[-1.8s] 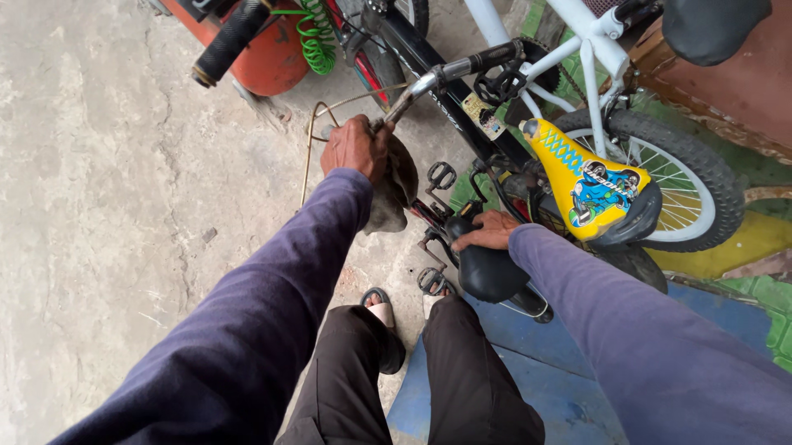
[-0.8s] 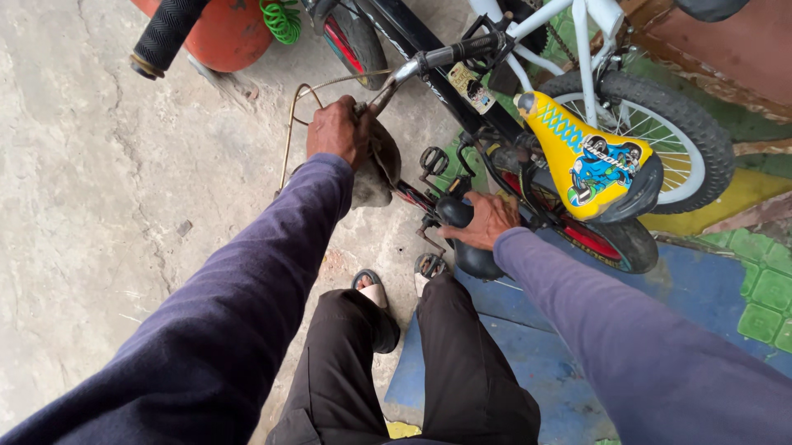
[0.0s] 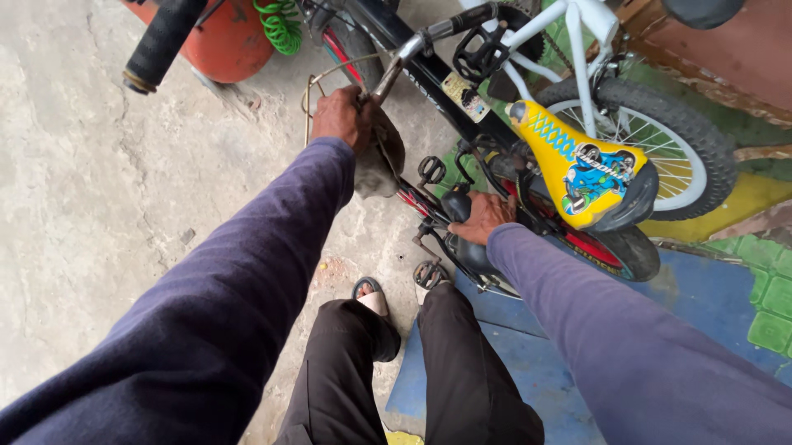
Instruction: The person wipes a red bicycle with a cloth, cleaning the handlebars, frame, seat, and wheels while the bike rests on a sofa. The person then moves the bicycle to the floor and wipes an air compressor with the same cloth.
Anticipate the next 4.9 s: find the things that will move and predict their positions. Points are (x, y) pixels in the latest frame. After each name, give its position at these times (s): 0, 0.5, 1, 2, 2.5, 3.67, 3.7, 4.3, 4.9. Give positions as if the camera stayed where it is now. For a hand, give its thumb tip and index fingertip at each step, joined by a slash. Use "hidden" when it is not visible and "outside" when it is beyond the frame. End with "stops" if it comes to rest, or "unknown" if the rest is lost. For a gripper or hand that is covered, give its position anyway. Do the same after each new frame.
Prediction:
grey-brown cloth: (379, 157) (376, 159) (373, 158) (401, 246) (306, 317) outside outside outside outside
small red bicycle: (421, 205) (421, 205) (416, 207) (399, 158) stops
left hand: (376, 98)/(362, 100) (371, 101)/(362, 103) (368, 99)/(358, 104) (392, 213)/(385, 203) (224, 247)/(244, 255) outside outside outside outside
right hand: (449, 229)/(470, 198) (451, 229)/(467, 197) (446, 228)/(463, 193) (408, 175)/(406, 190) (319, 252)/(317, 217) outside outside outside outside

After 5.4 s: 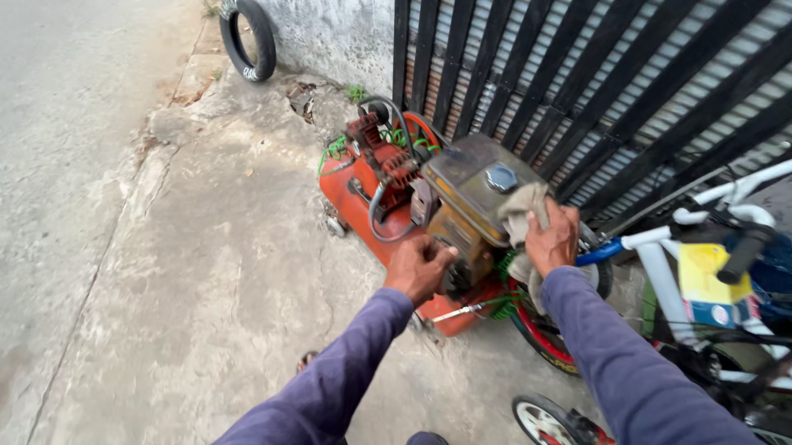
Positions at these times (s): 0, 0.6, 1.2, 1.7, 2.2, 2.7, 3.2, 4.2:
grey-brown cloth: (525, 222) (518, 202) (496, 190) (480, 188) (496, 190) (491, 192) (498, 211) (476, 213)
left hand: (455, 250)/(444, 264) (457, 182)/(448, 187) (462, 153)/(455, 158) (464, 156)/(455, 164) (465, 159)/(453, 174) (463, 168)/(450, 180) (443, 195)/(457, 181) (443, 187)/(458, 180)
right hand: (528, 214)/(540, 198) (472, 195)/(479, 179) (459, 161)/(473, 151) (448, 167)/(466, 153) (472, 162)/(489, 157) (485, 180)/(503, 174) (504, 201)/(516, 202) (465, 214)/(484, 205)

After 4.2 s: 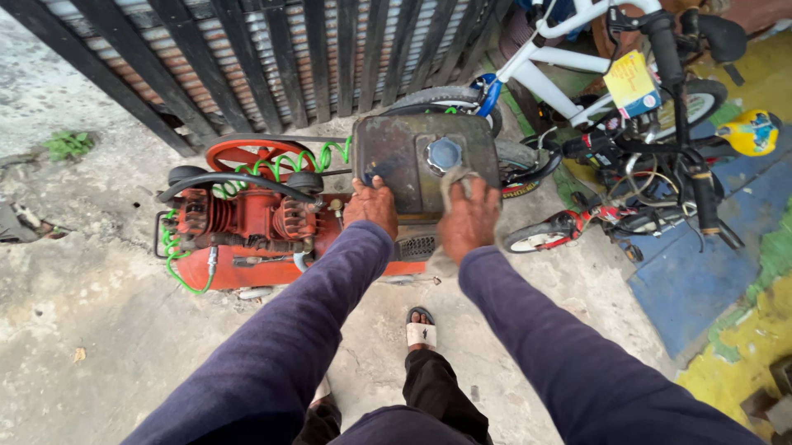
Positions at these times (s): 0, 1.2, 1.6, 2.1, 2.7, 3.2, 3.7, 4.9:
grey-brown cloth: (455, 204) (469, 132) (421, 97) (350, 114) (359, 123) (352, 123) (470, 94) (430, 182)
left hand: (378, 209)/(374, 177) (389, 207)/(379, 179) (381, 195)/(370, 171) (376, 184)/(365, 163) (391, 194)/(373, 163) (385, 201)/(364, 166) (384, 187)/(364, 156) (392, 175)/(390, 141)
right hand: (447, 217)/(451, 184) (467, 146)/(463, 124) (409, 97)/(410, 89) (333, 126)/(332, 120) (351, 147)/(345, 141) (339, 137)/(330, 131) (447, 74)/(458, 63) (413, 197)/(408, 165)

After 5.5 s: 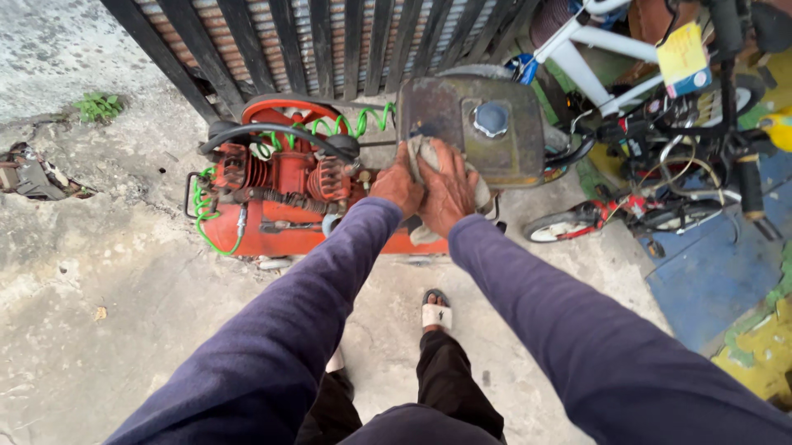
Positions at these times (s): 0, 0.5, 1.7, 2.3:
grey-brown cloth: (436, 179) (407, 200) (334, 209) (365, 190)
left hand: (416, 182)/(398, 140) (402, 187)/(391, 142) (242, 205)/(251, 211) (270, 202)/(270, 197)
right hand: (413, 193)/(412, 150) (406, 179)/(411, 154) (279, 209)/(269, 187) (381, 168)/(388, 151)

